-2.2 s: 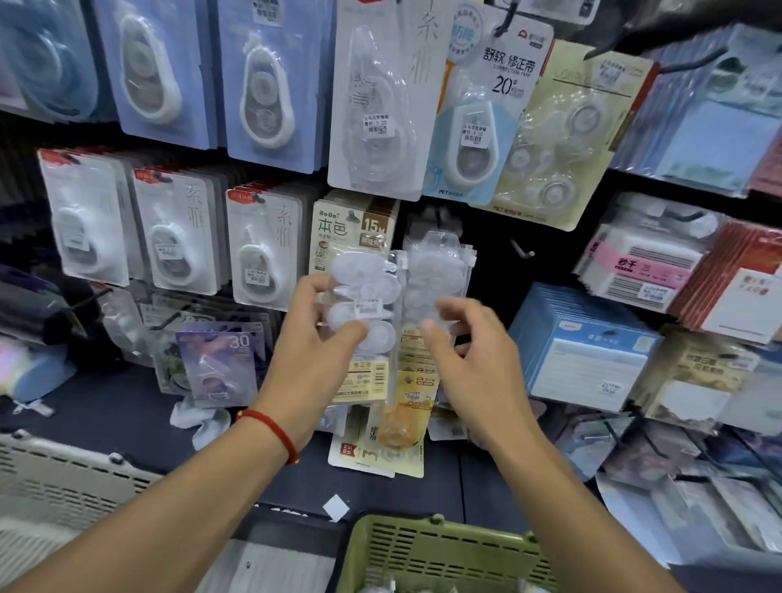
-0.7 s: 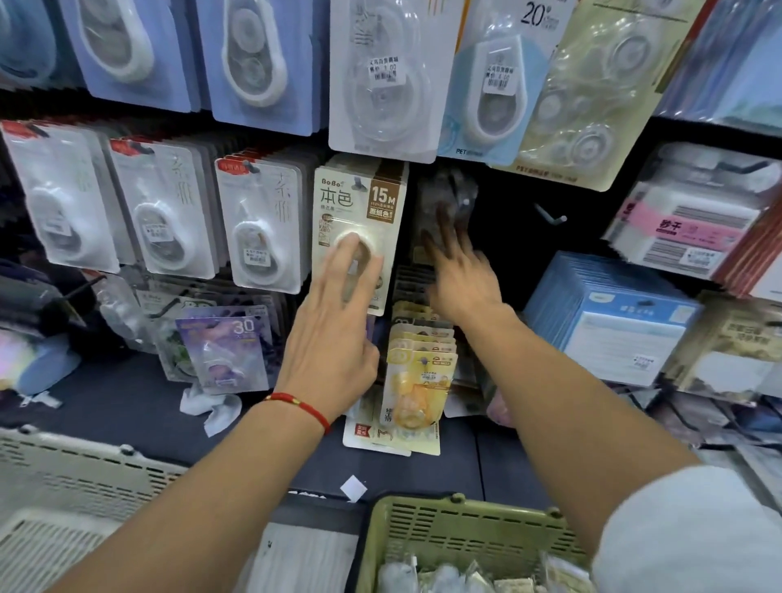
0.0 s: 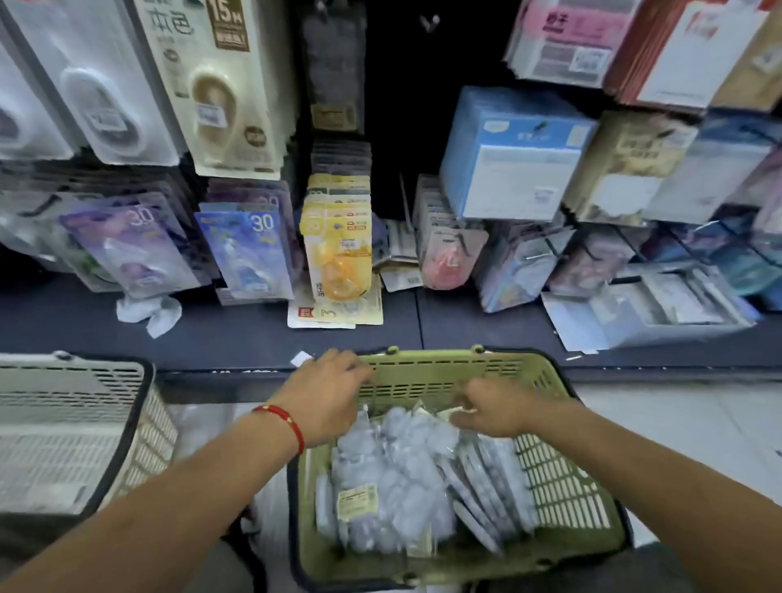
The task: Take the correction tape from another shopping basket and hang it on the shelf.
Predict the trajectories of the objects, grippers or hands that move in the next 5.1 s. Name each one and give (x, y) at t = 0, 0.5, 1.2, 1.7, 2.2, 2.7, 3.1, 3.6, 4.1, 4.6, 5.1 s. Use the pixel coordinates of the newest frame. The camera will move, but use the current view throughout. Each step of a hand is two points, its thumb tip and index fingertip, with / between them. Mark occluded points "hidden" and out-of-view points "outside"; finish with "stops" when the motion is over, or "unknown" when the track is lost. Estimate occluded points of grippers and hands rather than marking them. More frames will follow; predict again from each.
clear correction tape pack: hidden hidden (314, 388) (313, 401) (323, 405) (347, 414) (334, 411) (323, 380) (290, 218) (200, 109) (196, 117)
clear correction tape pack: hidden hidden hidden hidden hidden hidden (413, 446) (371, 374) (368, 229) (336, 109) (314, 82)
clear correction tape pack: hidden hidden hidden (402, 432) (430, 402) (374, 423) hidden hidden hidden hidden hidden
left hand: (344, 393)/(371, 371) (359, 470)/(368, 450) (310, 408)/(309, 391) (322, 403)/(305, 405) (335, 415)/(314, 402) (379, 439)/(344, 408) (347, 428)/(327, 407) (349, 391)/(337, 369) (341, 253)/(298, 202) (234, 140)/(158, 83) (224, 119)/(151, 80)
right hand: (455, 412)/(458, 402) (451, 444)/(450, 439) (362, 498)/(397, 463) (410, 446)/(419, 426) (437, 418)/(434, 392) (405, 418)/(388, 403) (420, 446)/(425, 430) (394, 393)/(390, 385) (355, 272)/(377, 223) (352, 117)/(353, 83) (331, 122)/(347, 92)

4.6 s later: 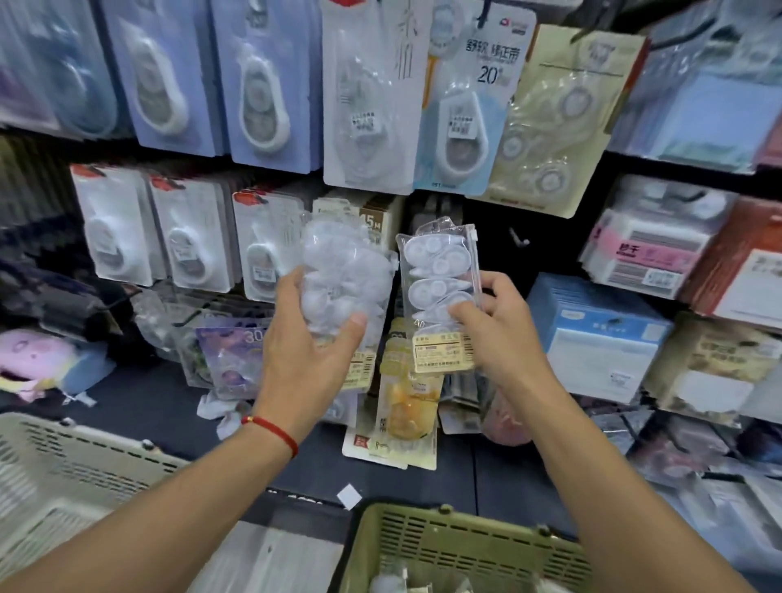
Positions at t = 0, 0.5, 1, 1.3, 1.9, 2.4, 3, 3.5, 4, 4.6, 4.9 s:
clear correction tape pack: (342, 291) (338, 296) (337, 301) (328, 300) (355, 307) (335, 296) (408, 304) (428, 298) (429, 269) (427, 282) (427, 282)
clear correction tape pack: (440, 297) (425, 274) hidden hidden hidden hidden hidden hidden hidden hidden hidden
clear correction tape pack: hidden hidden (436, 293) (432, 298) (433, 256) hidden hidden hidden hidden hidden hidden
clear correction tape pack: hidden hidden hidden hidden (386, 312) (429, 301) hidden hidden hidden hidden hidden
left hand: (361, 315)/(319, 271) (358, 301)/(315, 269) (345, 287)/(328, 271) (334, 286)/(318, 274) (380, 306)/(355, 304) (339, 302)/(331, 297) (392, 336)/(383, 291) (391, 345)/(394, 296) (356, 343)/(363, 277) (352, 376)/(370, 323) (385, 551)/(409, 514)
right hand: (452, 304)/(457, 281) (434, 306)/(448, 282) (444, 292)/(443, 304) (446, 288)/(440, 303) (395, 328)/(394, 325) (442, 306)/(440, 311) (430, 309)/(428, 305) (454, 286)/(448, 294) (421, 330)/(410, 280) (441, 334)/(432, 302) (499, 547)/(494, 547)

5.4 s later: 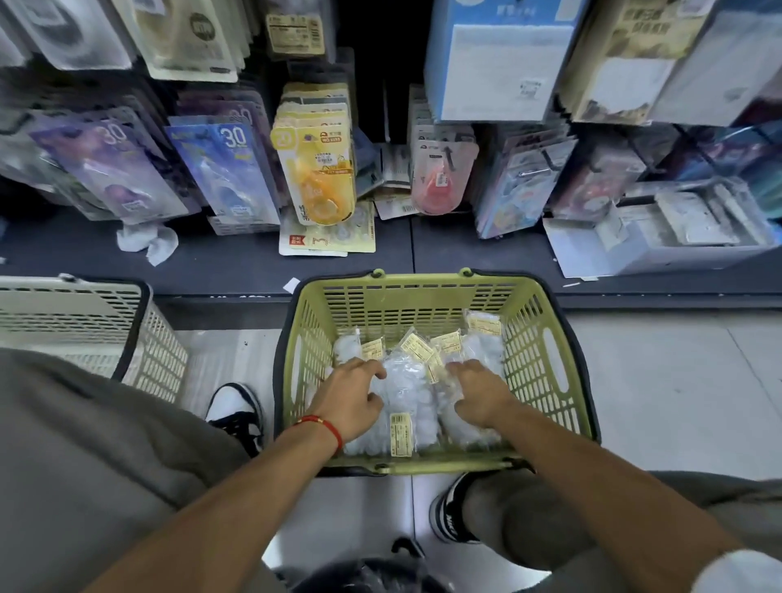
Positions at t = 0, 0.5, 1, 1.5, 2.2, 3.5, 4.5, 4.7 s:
clear correction tape pack: hidden (411, 383) (371, 352) (348, 363) (361, 349) (362, 333) (271, 76) (266, 43)
clear correction tape pack: hidden hidden hidden hidden hidden (412, 303) (316, 67) (315, 34)
left hand: (372, 394)/(384, 373) (417, 387)/(410, 361) (366, 357)/(344, 333) (338, 339)/(340, 335) (373, 359)/(352, 335) (362, 338)/(350, 318) (272, 65)/(251, 31) (267, 15)/outside
right hand: (462, 404)/(450, 364) (493, 356)/(487, 340) (448, 373)/(452, 331) (453, 375)/(457, 336) (398, 352)/(410, 362) (429, 315)/(438, 305) (317, 100)/(371, 115) (288, 8)/outside

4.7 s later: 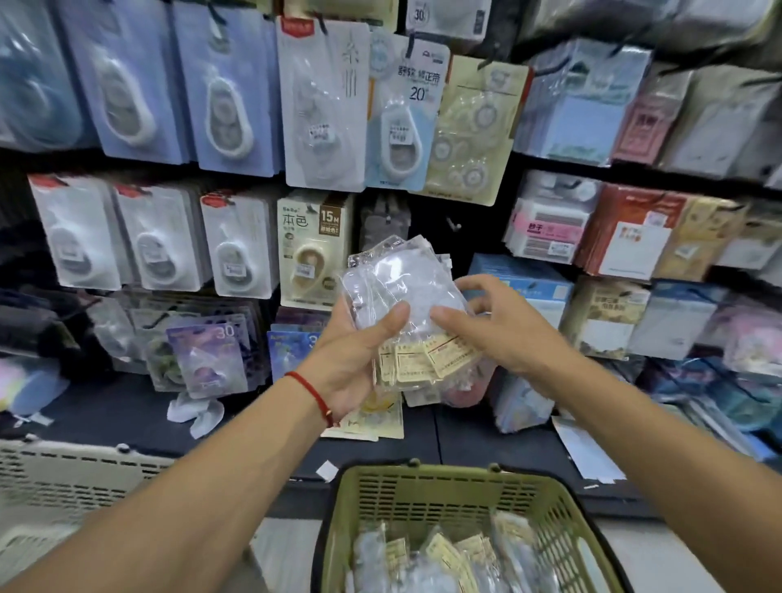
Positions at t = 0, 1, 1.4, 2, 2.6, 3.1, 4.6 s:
clear correction tape pack: (401, 318) (283, 286) (283, 282) (283, 287) (303, 291) (293, 293) (300, 302)
clear correction tape pack: (430, 315) (393, 276) (391, 275) (389, 265) (386, 213) hidden hidden
clear correction tape pack: hidden hidden hidden hidden (370, 291) (386, 274) hidden
left hand: (416, 313)/(388, 280) (318, 282)/(230, 237) (315, 279)/(226, 240) (314, 284)/(232, 245) (338, 277)/(285, 251) (318, 275)/(259, 247) (310, 279)/(289, 256)
right hand: (425, 309)/(441, 289) (399, 264)/(404, 287) (396, 260)/(402, 282) (396, 273)/(408, 282) (378, 282)/(381, 288) (395, 261)/(399, 268) (410, 275)/(406, 285)

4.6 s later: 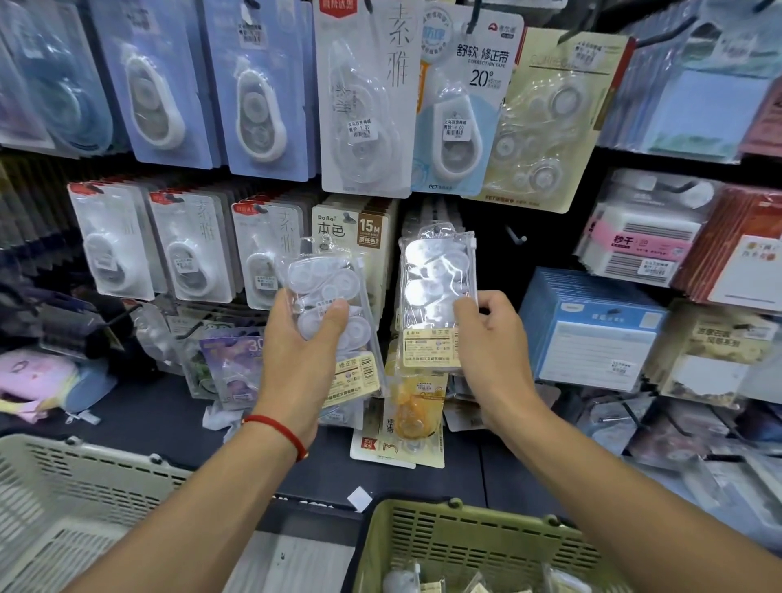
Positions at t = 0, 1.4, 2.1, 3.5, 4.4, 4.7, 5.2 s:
clear correction tape pack: (332, 324) (429, 302) (430, 266) (423, 277) stops
left hand: (343, 300)/(322, 272) (396, 343)/(393, 298) (359, 360)/(363, 287) outside/(415, 581) outside outside outside
right hand: (461, 298)/(456, 309) (448, 282)/(447, 288) (438, 330)/(411, 273) outside outside outside outside

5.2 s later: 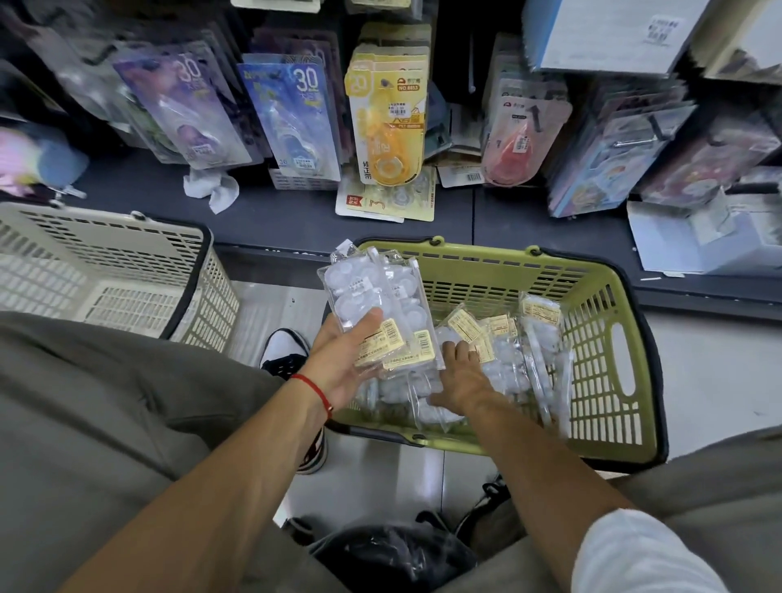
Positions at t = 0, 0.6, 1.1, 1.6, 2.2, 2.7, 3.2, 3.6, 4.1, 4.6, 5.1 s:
clear correction tape pack: (437, 394) (440, 279) (394, 177) outside outside outside hidden hidden hidden hidden hidden
clear correction tape pack: (363, 306) (373, 281) (350, 158) outside outside outside outside outside outside hidden hidden
clear correction tape pack: (406, 312) hidden hidden hidden outside outside outside outside outside outside outside
left hand: (382, 315)/(376, 309) (400, 293)/(372, 271) (350, 152)/(367, 166) outside outside outside outside outside outside outside outside
right hand: (426, 399)/(446, 353) (442, 265)/(434, 260) (401, 155)/(390, 137) outside outside outside outside outside outside outside outside

